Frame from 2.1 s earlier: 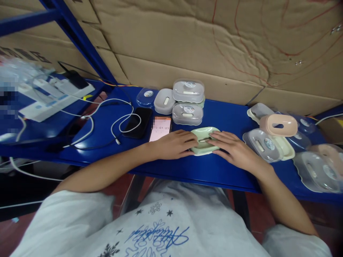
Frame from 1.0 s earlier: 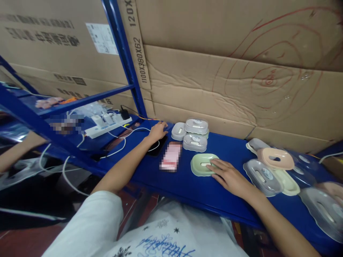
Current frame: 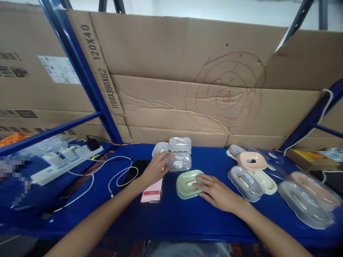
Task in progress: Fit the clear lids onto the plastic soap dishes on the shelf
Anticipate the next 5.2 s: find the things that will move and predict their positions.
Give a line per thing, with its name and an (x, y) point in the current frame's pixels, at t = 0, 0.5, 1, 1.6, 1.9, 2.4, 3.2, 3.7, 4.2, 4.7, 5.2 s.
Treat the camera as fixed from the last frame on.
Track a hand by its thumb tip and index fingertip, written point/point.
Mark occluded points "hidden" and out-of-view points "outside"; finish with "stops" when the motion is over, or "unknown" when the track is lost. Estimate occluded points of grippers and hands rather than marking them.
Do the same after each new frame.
green soap dish: (190, 184) (190, 184) (190, 184) (190, 185) (190, 184) (191, 181) (193, 176) (202, 166) (198, 169) (202, 167) (199, 159)
clear lid with sticker: (175, 160) (175, 161) (195, 176) (191, 179) (191, 177) (191, 176) (193, 173) (202, 164) (199, 167) (202, 165) (200, 157)
grey soap dish: (160, 149) (160, 149) (160, 149) (160, 149) (160, 149) (160, 149) (161, 150) (157, 150) (174, 149) (166, 144) (198, 188)
grey soap dish: (245, 183) (245, 183) (245, 183) (245, 183) (245, 183) (245, 183) (245, 183) (245, 183) (245, 183) (245, 183) (241, 178)
left hand: (172, 165)/(175, 157) (169, 169)/(175, 152) (189, 192)/(191, 170) (186, 196)/(189, 172) (183, 190)/(191, 175) (185, 195)/(189, 178) (164, 159)/(167, 153) (159, 155)/(158, 153) (171, 161)/(174, 157) (158, 148)/(158, 147) (186, 194)/(188, 199)
right hand: (200, 195)/(191, 186) (199, 195)/(191, 185) (212, 182)/(213, 184) (199, 197)/(192, 177) (201, 191)/(193, 175) (202, 192)/(193, 177) (202, 187)/(197, 174) (208, 179)/(206, 166) (207, 180)/(204, 168) (208, 177)/(206, 166) (239, 186)/(239, 172)

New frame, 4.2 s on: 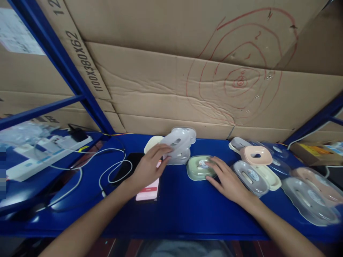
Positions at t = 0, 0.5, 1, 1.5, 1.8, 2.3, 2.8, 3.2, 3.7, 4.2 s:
green soap dish: (201, 168) (205, 165) (203, 157) stops
clear lid with sticker: (202, 165) (206, 163) (204, 154) stops
grey soap dish: (173, 143) (163, 137) (199, 186) (196, 185) (194, 186) (219, 165) (196, 180) (192, 182) stops
cream soap dish base: (153, 143) (153, 143) (153, 143) (153, 143) (154, 144) (161, 131) (184, 190) hidden hidden hidden
grey soap dish: (250, 178) (250, 178) (245, 176) (225, 151) (227, 153) stops
clear lid with sticker: (253, 176) (253, 176) (248, 174) (226, 148) (228, 150) stops
left hand: (169, 158)/(173, 153) (154, 142)/(154, 140) (186, 195)/(189, 199) (164, 156)/(166, 156) (157, 152)/(153, 147) (154, 149)/(154, 146) (182, 200)/(186, 197) (184, 201)/(187, 191) stops
right hand: (209, 177)/(206, 164) (210, 173)/(208, 162) (243, 183)/(243, 168) (225, 160)/(221, 151) (202, 205)/(194, 189) (227, 167)/(222, 168) (202, 199)/(196, 187) (201, 198)/(188, 190) unknown

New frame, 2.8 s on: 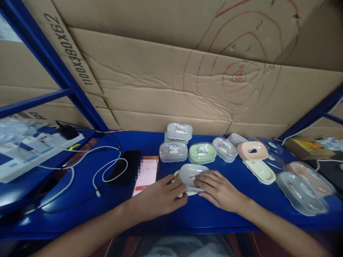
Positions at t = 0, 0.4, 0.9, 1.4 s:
left hand: (179, 196)/(183, 193) (181, 197)/(184, 187) stops
right hand: (200, 194)/(193, 183) (198, 193)/(186, 187) unknown

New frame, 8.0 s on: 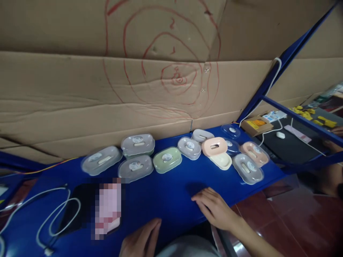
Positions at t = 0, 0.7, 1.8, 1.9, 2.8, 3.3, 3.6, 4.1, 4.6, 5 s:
cream soap dish base: (221, 161) (208, 168) hidden hidden hidden hidden hidden hidden hidden hidden
peach soap dish: (214, 146) (214, 146) (168, 193) (169, 194) (168, 193) (161, 201) (161, 202) (163, 198) (164, 197) (169, 139)
clear lid with sticker: (231, 146) (231, 146) (231, 146) (231, 146) (197, 177) (161, 197) (160, 200) (163, 195) (164, 192) (168, 134)
right hand: (200, 199)/(193, 198) (213, 183)/(205, 176) (180, 203)/(165, 200) (188, 190)/(176, 185) (197, 187)/(192, 172) (166, 213)/(155, 201) (164, 217)/(153, 208) (168, 213)/(155, 205) (173, 206)/(159, 199) (173, 148)/(166, 139)

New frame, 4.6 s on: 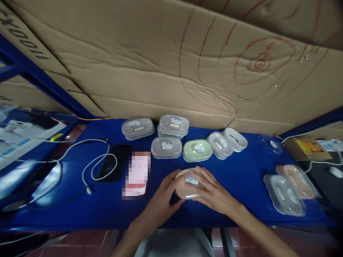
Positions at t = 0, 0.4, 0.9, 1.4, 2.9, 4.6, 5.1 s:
peach soap dish: (188, 186) (208, 130) (198, 132) (198, 135) stops
clear lid with sticker: (190, 181) (209, 125) (201, 127) stops
grey soap dish: (235, 139) (235, 139) (235, 139) (235, 139) (168, 172) (184, 179) (186, 185)
clear lid with sticker: (271, 144) (271, 144) (271, 144) (271, 144) (271, 144) hidden (263, 151)
left hand: (179, 197)/(185, 175) (180, 196)/(185, 176) (182, 201)/(192, 186) (183, 199)/(193, 190) (169, 190)/(171, 177) (173, 196)/(183, 185) (173, 200)/(176, 177)
right hand: (195, 197)/(186, 186) (210, 141)/(205, 129) (202, 138)/(197, 127) (218, 134)/(214, 125) (245, 173)/(244, 166) unknown

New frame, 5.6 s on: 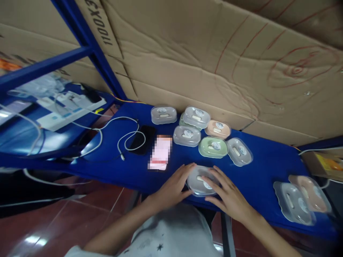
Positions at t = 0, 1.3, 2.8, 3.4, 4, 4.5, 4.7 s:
green soap dish: (213, 148) (213, 148) (213, 148) (213, 148) (212, 169) (211, 172) (216, 156)
clear lid with sticker: (242, 150) (242, 150) (242, 150) (242, 140) stops
grey soap dish: (202, 183) (201, 177) (223, 126) stops
clear lid with sticker: (204, 180) (204, 175) (225, 124) stops
grey soap dish: (186, 136) (186, 136) (186, 136) (189, 139) (190, 146) (192, 144) (191, 144)
left hand: (192, 190)/(196, 166) (191, 189)/(195, 165) (177, 137)/(182, 126) (187, 139)/(188, 135) (190, 154)/(193, 153) (189, 152)/(199, 151) (193, 166)/(201, 163)
right hand: (208, 195)/(203, 178) (203, 192)/(200, 175) (231, 141)/(236, 126) (235, 150)/(231, 144) (216, 165)/(213, 154) (212, 184)/(206, 174) (220, 169)/(215, 158)

